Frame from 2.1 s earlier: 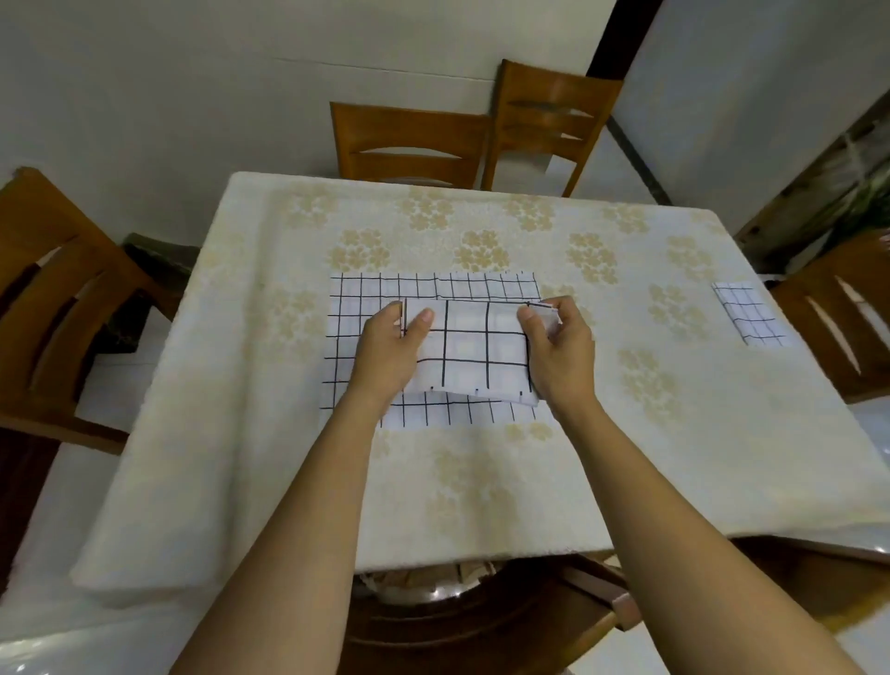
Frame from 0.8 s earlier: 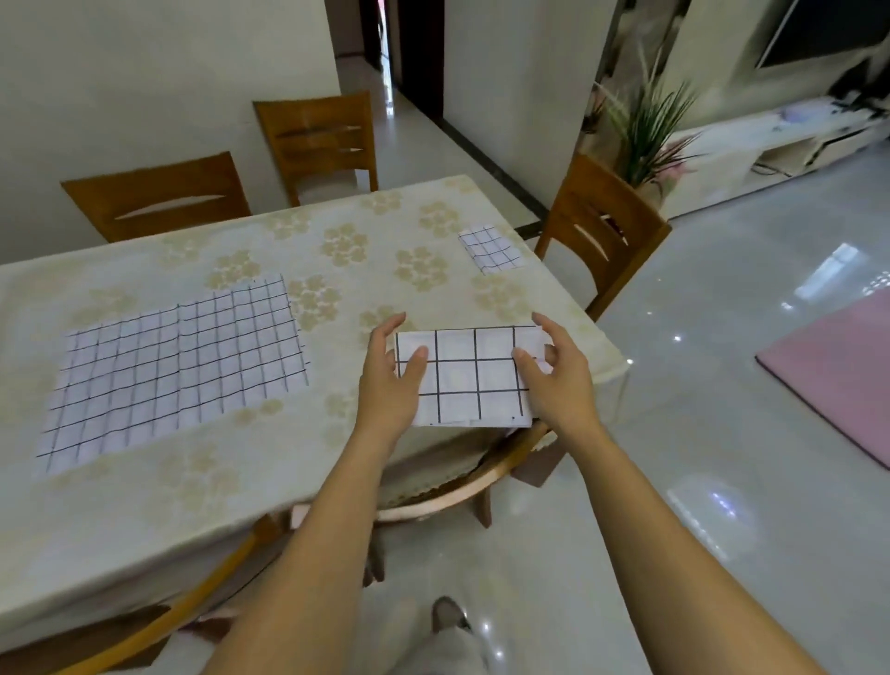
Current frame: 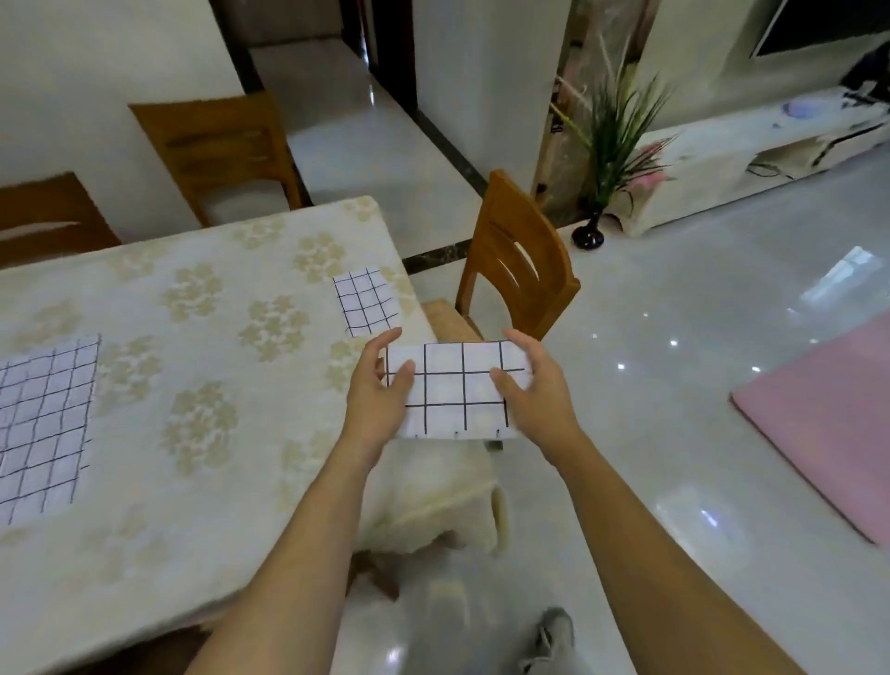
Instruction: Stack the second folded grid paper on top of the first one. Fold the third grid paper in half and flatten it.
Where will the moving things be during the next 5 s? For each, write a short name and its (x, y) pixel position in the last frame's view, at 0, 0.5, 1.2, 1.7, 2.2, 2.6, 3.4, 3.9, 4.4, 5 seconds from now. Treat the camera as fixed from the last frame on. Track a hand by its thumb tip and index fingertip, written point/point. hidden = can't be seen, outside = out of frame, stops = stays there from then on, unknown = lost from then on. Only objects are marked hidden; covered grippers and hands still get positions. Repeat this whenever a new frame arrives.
white grid-patterned paper: (456, 390) (437, 330) (387, 282) (369, 293) (366, 309) (365, 303) stops
left hand: (409, 358)/(403, 326) (389, 319)/(374, 301) (369, 302)/(352, 285) (375, 301)/(346, 302) (372, 319)/(348, 325) (379, 302)/(351, 302) (359, 316)/(323, 329) (356, 526)/(295, 557) outside outside
right hand: (495, 363)/(506, 332) (466, 290)/(459, 265) (398, 245)/(379, 234) (363, 259)/(340, 256) (362, 275)/(340, 274) (367, 289)/(340, 286) (361, 298)/(327, 281) (348, 473)/(301, 450) (170, 623)/(137, 583) outside

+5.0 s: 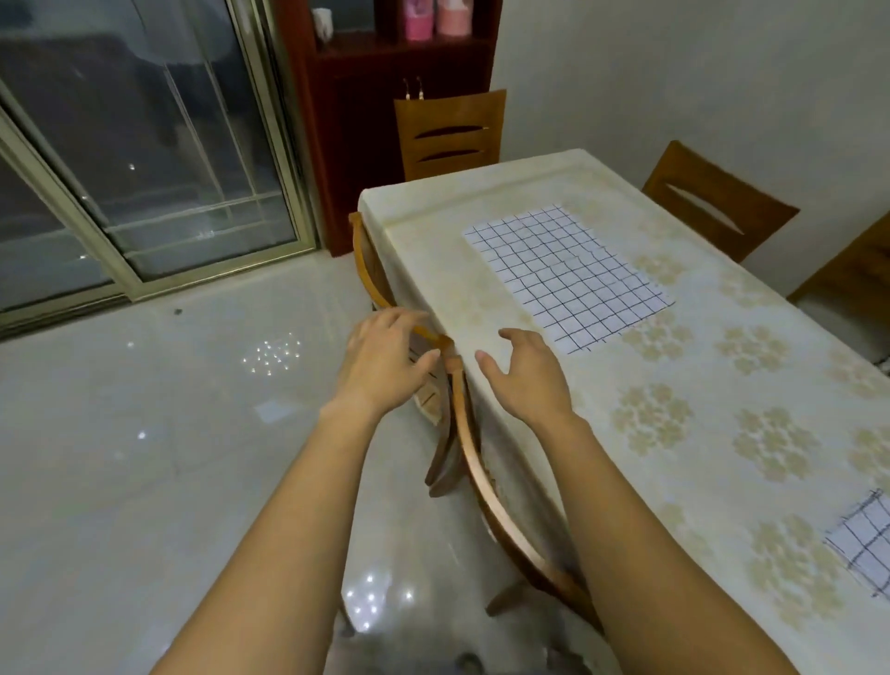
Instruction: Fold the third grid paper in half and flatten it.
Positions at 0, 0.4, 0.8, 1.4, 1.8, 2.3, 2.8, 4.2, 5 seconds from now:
white grid-patterned paper: (565, 273) (565, 273) (565, 273) (565, 273) (565, 273) (558, 272) (555, 262) (573, 209) (555, 233)
left hand: (437, 349)/(424, 312) (396, 245)/(398, 219) (459, 223)/(467, 205) (528, 244)/(535, 236) (536, 251)/(544, 247) (548, 252)/(554, 254) (552, 239)/(570, 240) (587, 165)/(595, 166) (595, 155)/(590, 163)
right hand: (481, 352)/(504, 335) (429, 255)/(455, 250) (473, 235)/(496, 238) (537, 253)/(557, 262) (542, 246)/(552, 260) (547, 265)/(551, 274) (555, 246)/(555, 258) (604, 177)/(597, 187) (584, 173)/(590, 184)

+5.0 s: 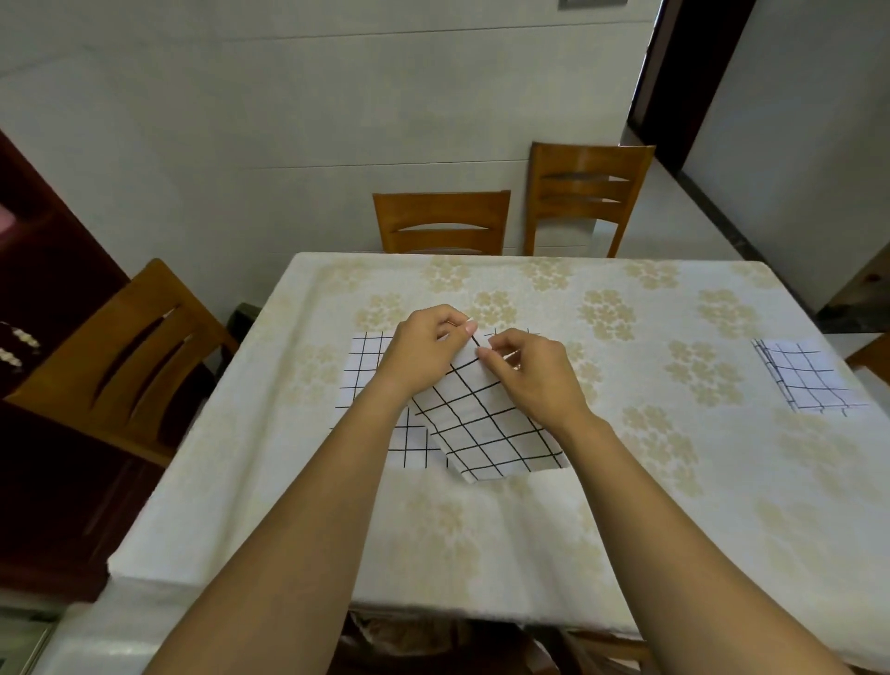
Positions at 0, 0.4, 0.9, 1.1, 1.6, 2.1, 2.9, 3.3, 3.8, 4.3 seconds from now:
white grid-patterned paper: (487, 415) (480, 403) (472, 406) (454, 409) (457, 419) (457, 407) (456, 406) (455, 377) (461, 381) (453, 356)
left hand: (473, 322)/(472, 331) (467, 323)/(471, 306) (465, 341)/(472, 311) (453, 342)/(471, 304) (453, 366)/(458, 349) (432, 370)/(429, 372) (394, 365)/(411, 403) (399, 341)/(392, 325) (406, 345)/(406, 322) (394, 335)/(392, 316)
right hand: (480, 347)/(485, 347) (481, 357)/(497, 373) (489, 345)/(492, 337) (494, 343)/(498, 324) (451, 383)/(466, 359) (474, 362)/(483, 357) (494, 344)/(489, 360) (509, 336)/(493, 340) (518, 335)/(513, 353) (533, 318)/(523, 319)

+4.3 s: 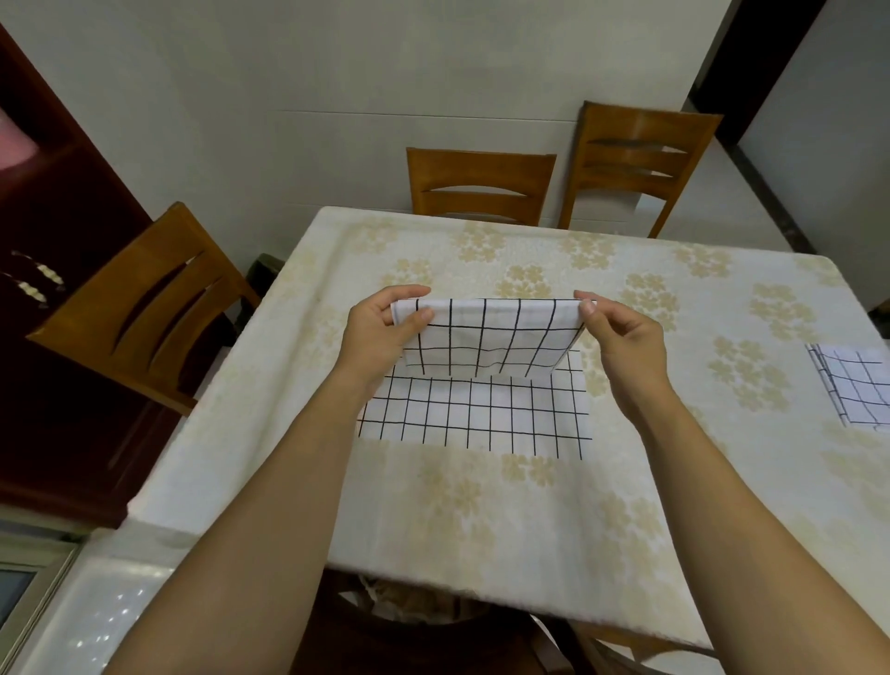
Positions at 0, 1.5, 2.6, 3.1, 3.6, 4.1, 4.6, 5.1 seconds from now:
white grid-patterned paper: (489, 337) (493, 374) (503, 357) (500, 349) (498, 355) (498, 402) (553, 433) (686, 464)
left hand: (431, 311)/(430, 290) (441, 324)/(408, 331) (464, 325)/(452, 280) (468, 323)/(462, 321) (458, 327)/(458, 327) (468, 359)/(457, 357) (564, 380)/(565, 382) (647, 411)/(635, 402)
right hand: (586, 305)/(573, 305) (514, 338)/(514, 342) (558, 313)/(541, 331) (553, 311)/(558, 340) (553, 313)/(537, 319) (535, 372)/(534, 372) (559, 388)/(582, 422) (783, 507)/(760, 508)

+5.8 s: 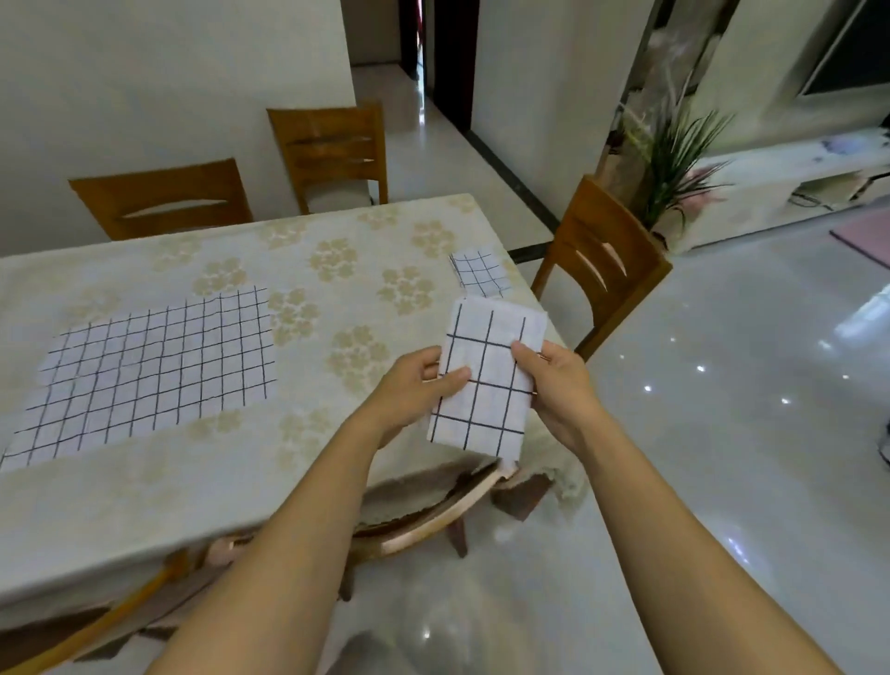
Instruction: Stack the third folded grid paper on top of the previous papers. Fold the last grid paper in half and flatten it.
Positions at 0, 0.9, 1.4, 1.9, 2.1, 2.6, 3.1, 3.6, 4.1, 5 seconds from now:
white grid-patterned paper: (487, 379) (511, 287) (507, 266) (497, 272) (484, 275) (478, 284) (472, 284) (477, 280) (480, 273) (480, 273)
left hand: (467, 368)/(469, 357) (499, 265)/(501, 273) (512, 250)/(499, 256) (488, 264)/(497, 271) (479, 275)/(490, 280) (476, 290)/(484, 289) (492, 279)/(475, 280) (506, 262)/(463, 276) (449, 319)/(414, 322) (349, 540)/(289, 539)
right hand: (514, 346)/(503, 342) (528, 275)/(528, 276) (511, 232)/(519, 230) (486, 230)/(488, 239) (472, 237)/(466, 243) (465, 249)/(458, 253) (476, 277)/(459, 274) (472, 261)/(451, 260) (452, 294)/(428, 287) (362, 457)/(335, 430)

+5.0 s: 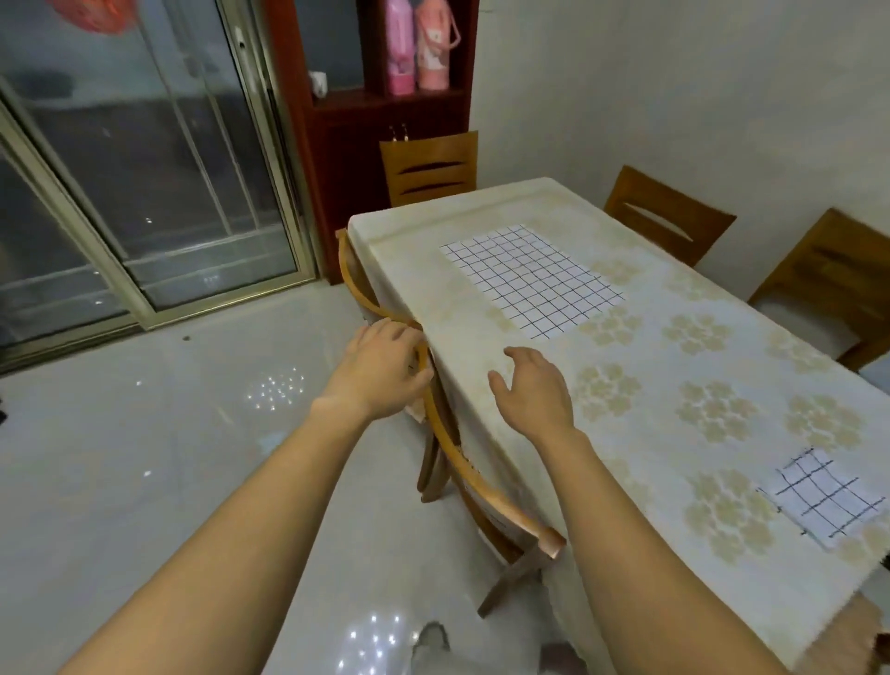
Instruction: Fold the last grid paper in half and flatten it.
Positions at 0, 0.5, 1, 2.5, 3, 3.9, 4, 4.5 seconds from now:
white grid-patterned paper: (530, 278) (530, 278) (530, 278) (527, 276) (529, 265) (513, 210) (495, 206) (469, 189)
left hand: (434, 368)/(427, 336) (387, 251)/(387, 237) (422, 220)/(431, 213) (517, 263)/(521, 261) (530, 252)/(529, 253) (523, 181)/(524, 185) (517, 180)/(514, 182) (510, 171)/(527, 161)
right hand: (495, 372)/(510, 352) (433, 272)/(448, 265) (448, 243)/(470, 245) (545, 287)/(546, 287) (551, 270)/(551, 272) (540, 176)/(560, 200) (515, 175)/(535, 188) (486, 179)/(504, 187)

